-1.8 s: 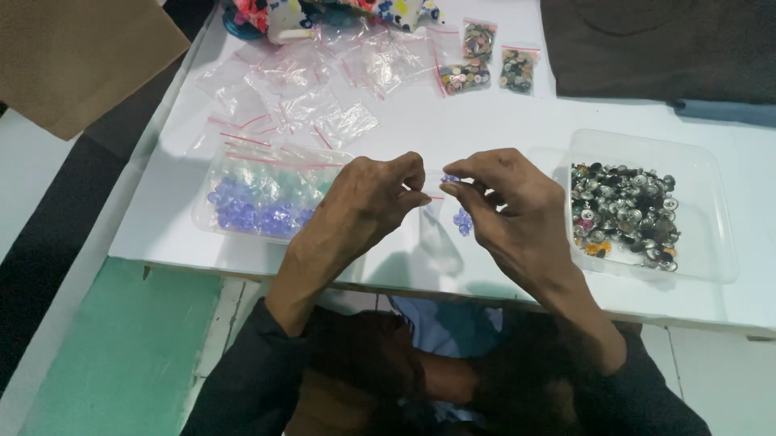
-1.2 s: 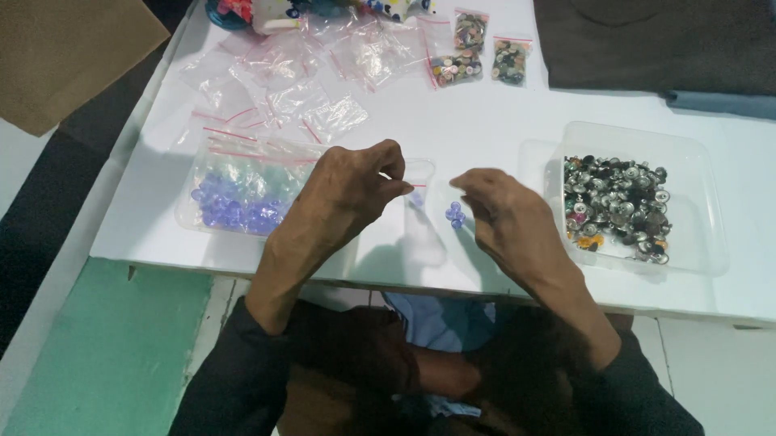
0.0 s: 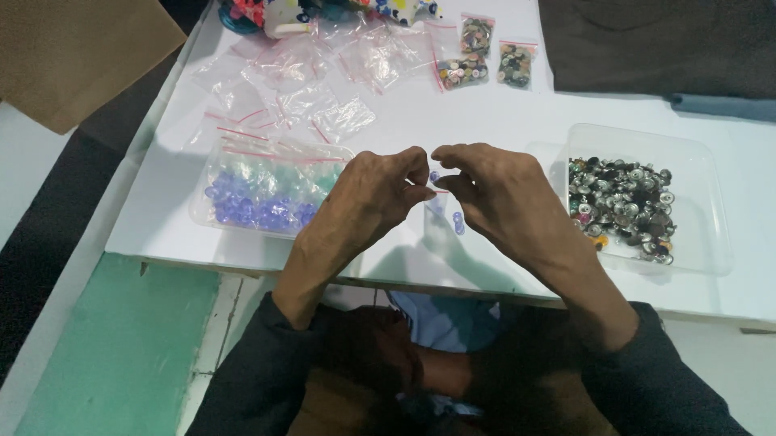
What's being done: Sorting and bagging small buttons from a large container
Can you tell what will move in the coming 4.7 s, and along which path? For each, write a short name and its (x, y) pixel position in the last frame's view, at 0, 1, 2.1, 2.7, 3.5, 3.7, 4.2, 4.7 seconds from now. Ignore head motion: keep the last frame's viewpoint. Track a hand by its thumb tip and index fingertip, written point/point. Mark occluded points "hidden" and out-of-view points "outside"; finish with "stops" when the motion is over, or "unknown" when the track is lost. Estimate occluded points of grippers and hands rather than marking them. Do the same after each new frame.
small clear zip bag with red seal: (434, 203) (431, 193) (434, 203) (459, 204) (431, 212) (426, 215) (353, 190) (287, 203)
left hand: (429, 196)/(418, 185) (416, 187)/(410, 177) (429, 191)/(417, 184) (441, 199)/(435, 179) (435, 195)/(431, 189) (435, 192)/(433, 189) (355, 150)/(349, 131) (316, 167)/(313, 156)
right hand: (450, 180)/(434, 161) (463, 233)/(448, 215) (443, 184)/(453, 141) (471, 194)/(465, 163) (461, 191)/(461, 184) (459, 192)/(460, 174) (370, 217)/(400, 137) (304, 244)/(308, 201)

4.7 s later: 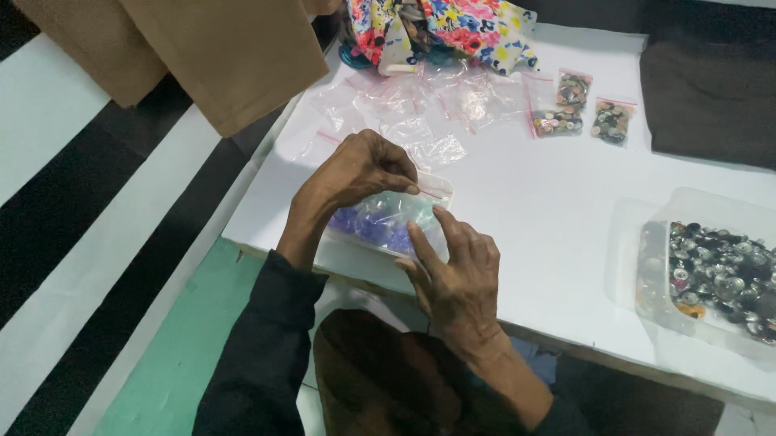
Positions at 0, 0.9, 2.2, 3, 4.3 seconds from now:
small clear zip bag with red seal: (395, 219) (417, 218) (417, 211) (410, 216) (410, 216)
left hand: (417, 191)/(416, 182) (425, 201)/(445, 173) (423, 192)/(441, 167) (658, 244)/(675, 231) (705, 260)/(728, 253)
right hand: (399, 258)/(412, 221) (416, 250)/(424, 225) (409, 249)/(424, 222) (719, 275)/(733, 250) outside/(765, 242)

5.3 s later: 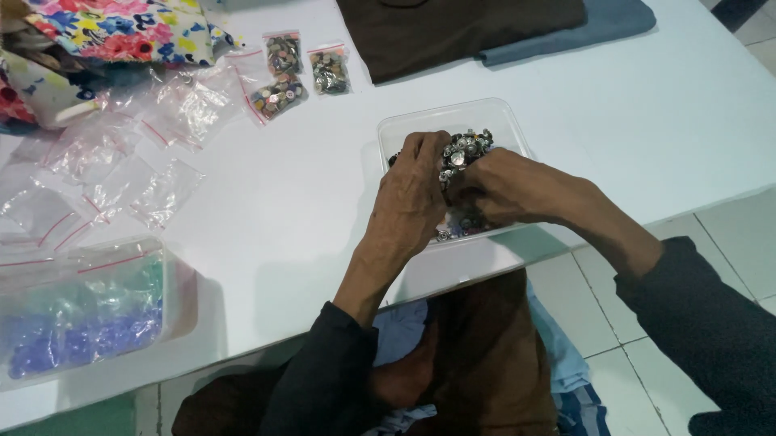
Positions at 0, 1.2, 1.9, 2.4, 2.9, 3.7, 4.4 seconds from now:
left hand: (435, 167)/(452, 136) (423, 187)/(443, 138) (474, 174)/(471, 152) (460, 184)/(473, 169) (455, 186)/(467, 174) (437, 168)/(444, 154) (423, 162)/(433, 151)
right hand: (473, 205)/(476, 205) (471, 223)/(473, 215) (478, 173)/(473, 161) (484, 179)/(464, 138) (478, 177)/(458, 143) (491, 197)/(468, 204) (501, 169)/(471, 172)

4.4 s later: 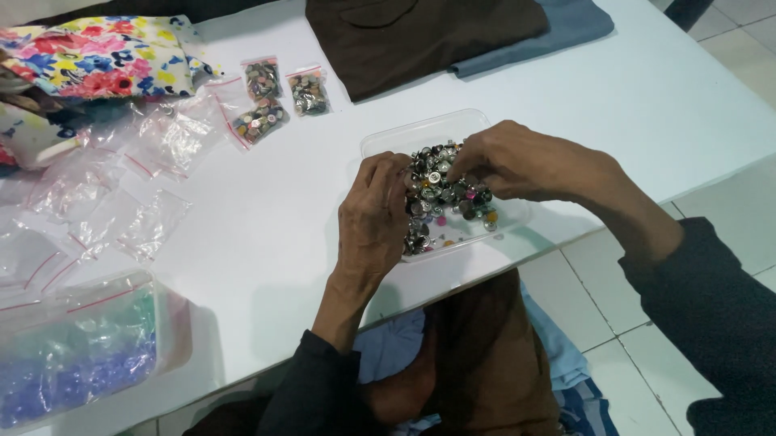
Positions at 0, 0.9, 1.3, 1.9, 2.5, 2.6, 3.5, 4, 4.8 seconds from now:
left hand: (402, 176)/(411, 164) (397, 169)/(402, 158) (398, 171)/(403, 159) (400, 171)/(405, 162) (417, 184)/(424, 173) (417, 185)/(425, 174) (412, 186)/(422, 172) (423, 198)/(430, 183) (403, 205)/(424, 163)
right hand: (477, 176)/(449, 181) (440, 234)/(420, 255) (432, 205)/(412, 209) (460, 174)/(441, 166) (464, 204)/(460, 205) (460, 195)/(443, 196) (442, 224)/(434, 218) (458, 177)/(444, 171) (461, 192)/(443, 181)

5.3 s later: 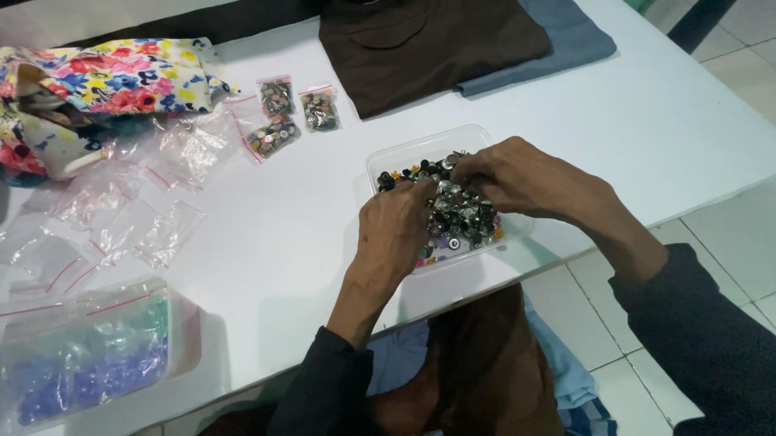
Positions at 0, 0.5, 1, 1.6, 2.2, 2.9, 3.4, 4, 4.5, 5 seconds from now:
left hand: (421, 210)/(433, 198) (404, 202)/(423, 170) (387, 177)/(408, 155) (384, 177)/(401, 155) (382, 169)/(398, 159) (412, 186)/(414, 177) (402, 183)/(404, 177) (403, 182)/(406, 174) (399, 186)/(402, 169) (399, 175)/(403, 170)
right hand: (473, 188)/(460, 190) (456, 190)/(441, 183) (455, 197)/(440, 192) (437, 195)/(422, 187) (428, 200)/(415, 189) (422, 176)/(414, 164) (434, 196)/(418, 191) (425, 188)/(411, 167) (419, 212)/(406, 201) (439, 206)/(430, 194)

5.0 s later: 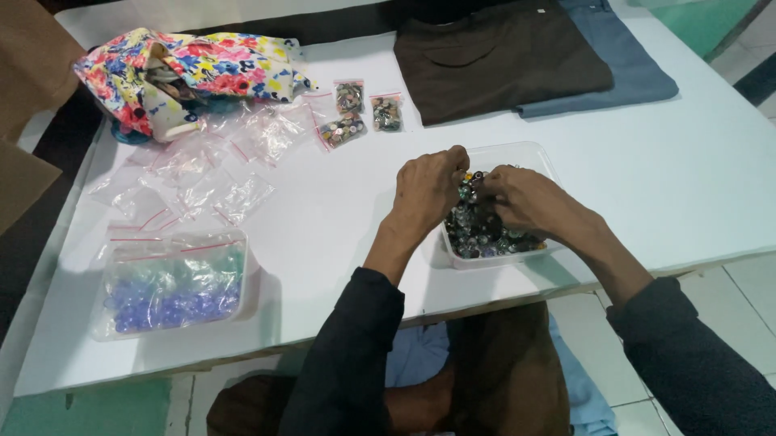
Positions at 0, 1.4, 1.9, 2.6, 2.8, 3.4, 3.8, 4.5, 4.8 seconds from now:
small dark buttons: hidden hidden hidden hidden hidden hidden (473, 186) (339, 231) (342, 239)
left hand: (457, 177)/(462, 172) (460, 195)/(470, 191) (456, 189)/(468, 188) (461, 202)/(466, 208) (456, 203)/(461, 206) (462, 213)/(470, 208) (460, 194)/(463, 192) (335, 231)/(332, 224) (336, 239)/(337, 233)
right hand: (487, 211)/(480, 200) (486, 206)/(475, 194) (486, 195)/(474, 189) (483, 199)/(477, 189) (483, 199)/(473, 193) (487, 209)/(472, 202) (483, 193)/(475, 183) (352, 233)/(351, 228) (351, 239)/(351, 230)

